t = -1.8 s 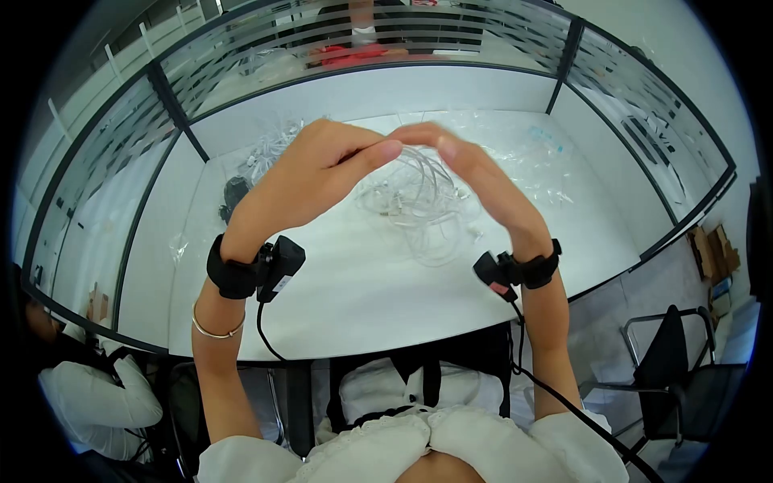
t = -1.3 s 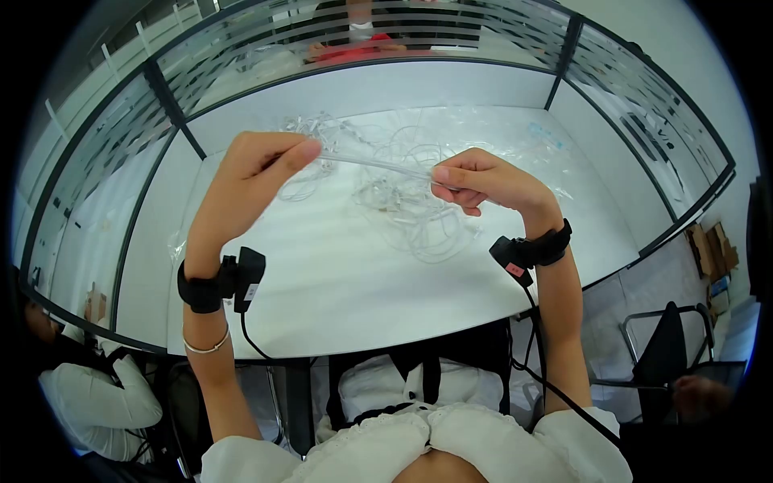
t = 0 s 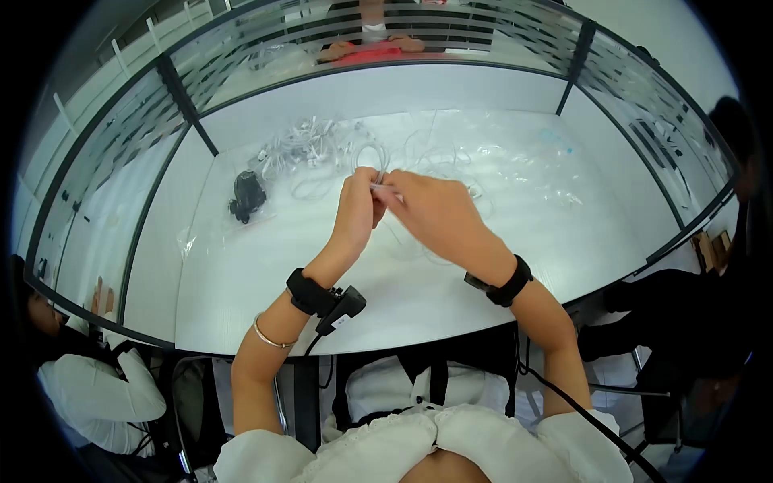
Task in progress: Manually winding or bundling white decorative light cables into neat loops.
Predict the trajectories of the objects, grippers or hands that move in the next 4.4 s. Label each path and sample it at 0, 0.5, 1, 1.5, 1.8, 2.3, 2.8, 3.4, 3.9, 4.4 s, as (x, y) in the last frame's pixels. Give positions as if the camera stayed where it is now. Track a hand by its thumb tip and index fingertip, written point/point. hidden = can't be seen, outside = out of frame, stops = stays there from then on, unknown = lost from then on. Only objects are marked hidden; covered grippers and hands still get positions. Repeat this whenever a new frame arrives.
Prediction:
white cable: (377, 179) (401, 187) (400, 204) (383, 194) (411, 222) (377, 187) (361, 176) (383, 178) (388, 173) (393, 183)
left hand: (375, 170)/(375, 198) (405, 191)/(403, 229) (399, 196)/(409, 225) (382, 182)/(378, 212) (421, 220)/(414, 239) (382, 184)/(388, 198) (361, 170)/(371, 185) (381, 178)/(394, 199) (382, 163)/(395, 197) (388, 175)/(386, 204)
right hand: (388, 196)/(394, 188) (417, 160)/(426, 153) (404, 185)/(408, 173) (419, 164)/(425, 158) (420, 163)/(429, 157) (411, 177)/(407, 149) (380, 207)/(370, 178) (394, 189)/(391, 181) (393, 180)/(396, 169) (395, 188)/(400, 183)

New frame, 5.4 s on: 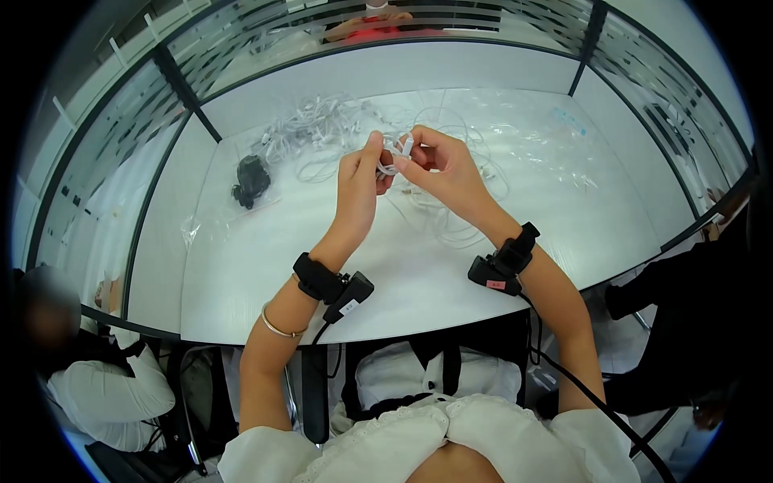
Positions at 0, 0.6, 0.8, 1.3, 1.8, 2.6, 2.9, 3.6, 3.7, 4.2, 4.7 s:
white cable: (394, 157) (407, 161) (407, 161) (407, 168) (412, 161) (467, 156) (460, 155) (294, 113) (290, 114) (291, 126) hidden
left hand: (374, 130)/(392, 171) (386, 143)/(391, 185) (380, 137)/(390, 184) (385, 149)/(388, 189) (380, 142)/(385, 188) (432, 181)/(409, 209) (423, 177)/(398, 206) (294, 105)/(301, 106) (297, 113)/(292, 108) (355, 183)/(354, 170) (396, 201)/(405, 183)
right hand: (397, 164)/(402, 160) (402, 175)/(405, 174) (411, 171)/(410, 168) (405, 181)/(417, 183) (447, 119)/(446, 150) (527, 89)/(527, 118) (531, 88)/(530, 118) (447, 142)/(448, 107) (445, 145)/(444, 112) (456, 157)/(452, 138) (462, 164)/(466, 164)

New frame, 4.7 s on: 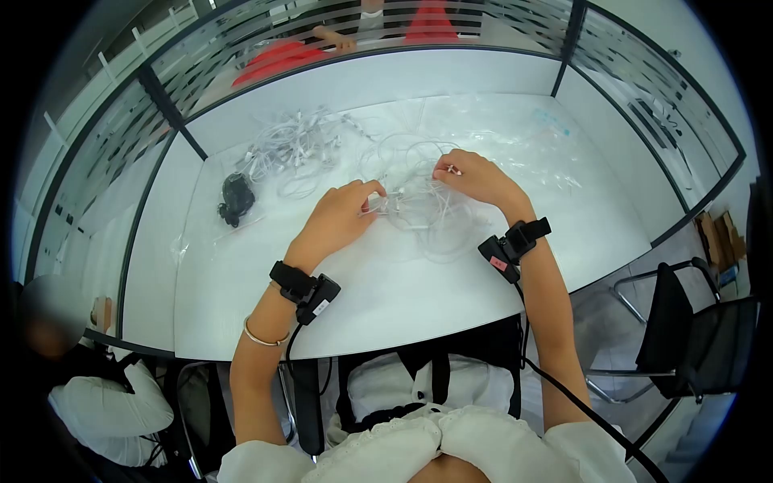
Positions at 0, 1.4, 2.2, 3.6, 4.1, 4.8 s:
white cable: (411, 193) (335, 207) (290, 188) (349, 107) (383, 35) (392, 133)
left hand: (373, 216)/(381, 197) (240, 157)/(240, 164) (289, 145)/(275, 169) (346, 193)/(341, 140) (207, 178)/(211, 168) (366, 166)/(372, 140)
right hand: (438, 175)/(443, 174) (593, 122)/(598, 109) (370, 184)/(355, 156) outside outside (456, 85)/(443, 95)

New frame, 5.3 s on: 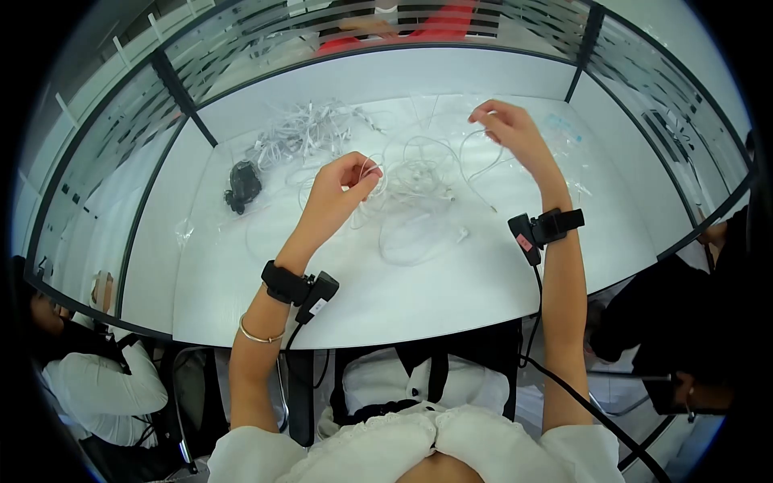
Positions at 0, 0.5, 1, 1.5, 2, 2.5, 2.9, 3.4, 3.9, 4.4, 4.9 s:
white cable: (380, 175) (372, 175) (373, 157) (397, 155) (383, 150) (397, 104) (350, 86) (351, 106) (359, 143) (368, 104) (367, 128)
left hand: (375, 175)/(377, 177) (368, 168)/(369, 172) (349, 160)/(349, 166) (358, 174)/(358, 161) (375, 161)/(373, 158) (373, 106)/(365, 105) (263, 8)/(282, 27) (332, 41)/(347, 67) (322, 60)/(344, 59) (259, 63)/(273, 48) (304, 97)/(308, 101)
right hand: (479, 116)/(475, 124) (410, 148)/(409, 144) (409, 135)/(402, 140) (429, 122)/(419, 148) (405, 179)/(372, 153) (470, 47)/(455, 52) (412, 77)/(416, 90) (387, 129)/(403, 82) (375, 160)/(373, 159) (481, 99)/(488, 119) (513, 78)/(476, 107)

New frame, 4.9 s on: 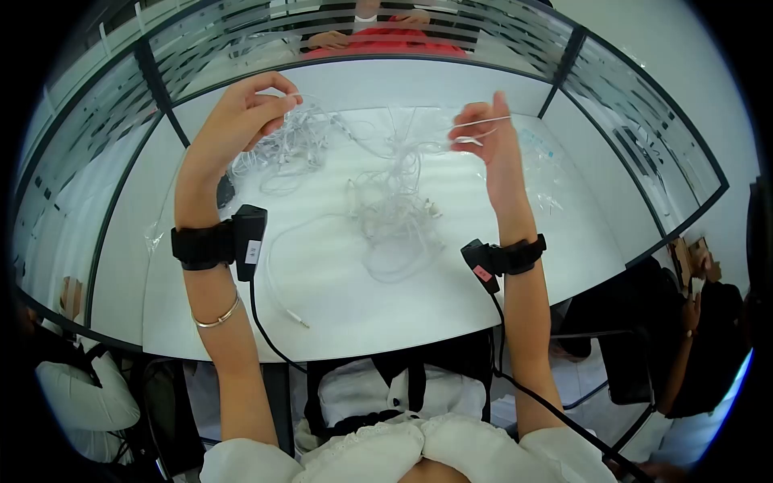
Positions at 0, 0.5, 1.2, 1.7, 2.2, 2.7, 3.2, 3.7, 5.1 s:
white cable: (356, 135) (335, 111) (339, 25) (318, 24) (272, 92) (323, 51) (348, 85) (413, 115) (236, 125)
tangle of loose white cables: (399, 208) (382, 214) (325, 225) (353, 199) (399, 206) (403, 200) (429, 209) (410, 203) (437, 193)
left hand: (295, 98)/(297, 103) (246, 47)/(268, 36) (289, 68)/(303, 66) (205, 44)/(229, 69) (130, 77)/(160, 85) (184, 75)/(159, 81) (161, 125)/(162, 123) (409, 129)/(401, 121) (161, 96)/(172, 94)
right hand: (503, 95)/(463, 120) (410, 221)/(390, 183) (427, 13)/(421, 58) outside/(512, 9) (415, 115)/(413, 144) (507, 66)/(481, 88) (561, 86)/(542, 97) (407, 100)/(404, 123) (553, 124)/(550, 122)

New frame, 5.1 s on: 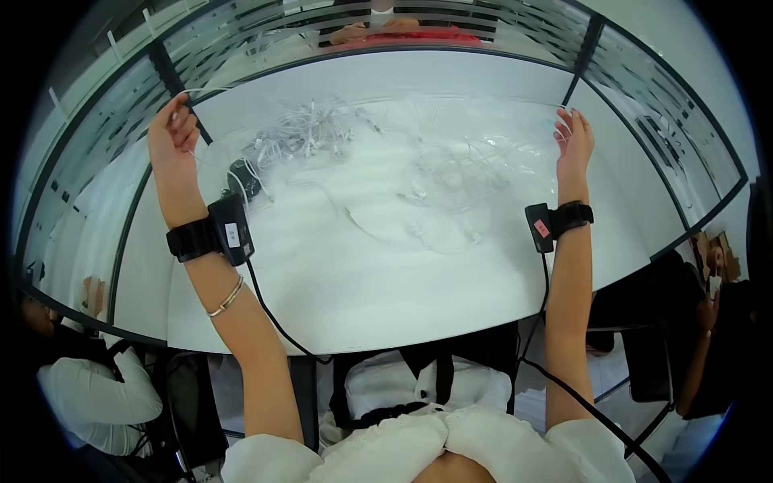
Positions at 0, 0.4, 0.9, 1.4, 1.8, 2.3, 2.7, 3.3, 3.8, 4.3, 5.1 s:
white cable: (254, 121) (248, 166) (252, 174) (256, 167) (266, 152) (253, 155) (269, 141) (241, 166) (337, 59) (365, 41) (297, 101)
tangle of loose white cables: (459, 184) (461, 189) (461, 187) (447, 193) (447, 193) (447, 193) (449, 192) (455, 182) stops
left hand: (175, 96)/(186, 93) (170, 95)/(181, 92) (164, 111)/(174, 108) (206, 76)/(223, 80) (179, 54)/(201, 52) (181, 60)/(199, 57) (208, 58)/(230, 62) (210, 51)/(237, 48) (288, 74)/(275, 80) (208, 53)/(194, 95) outside
right hand: (575, 111)/(572, 110) (599, 140)/(597, 138) (611, 169)/(605, 164) (563, 119)/(571, 112) (410, 187)/(409, 177) (413, 161)/(405, 153) (438, 183)/(435, 175) (467, 120)/(473, 101) (453, 36)/(481, 78) (672, 32)/(669, 49) (443, 52)/(424, 61)

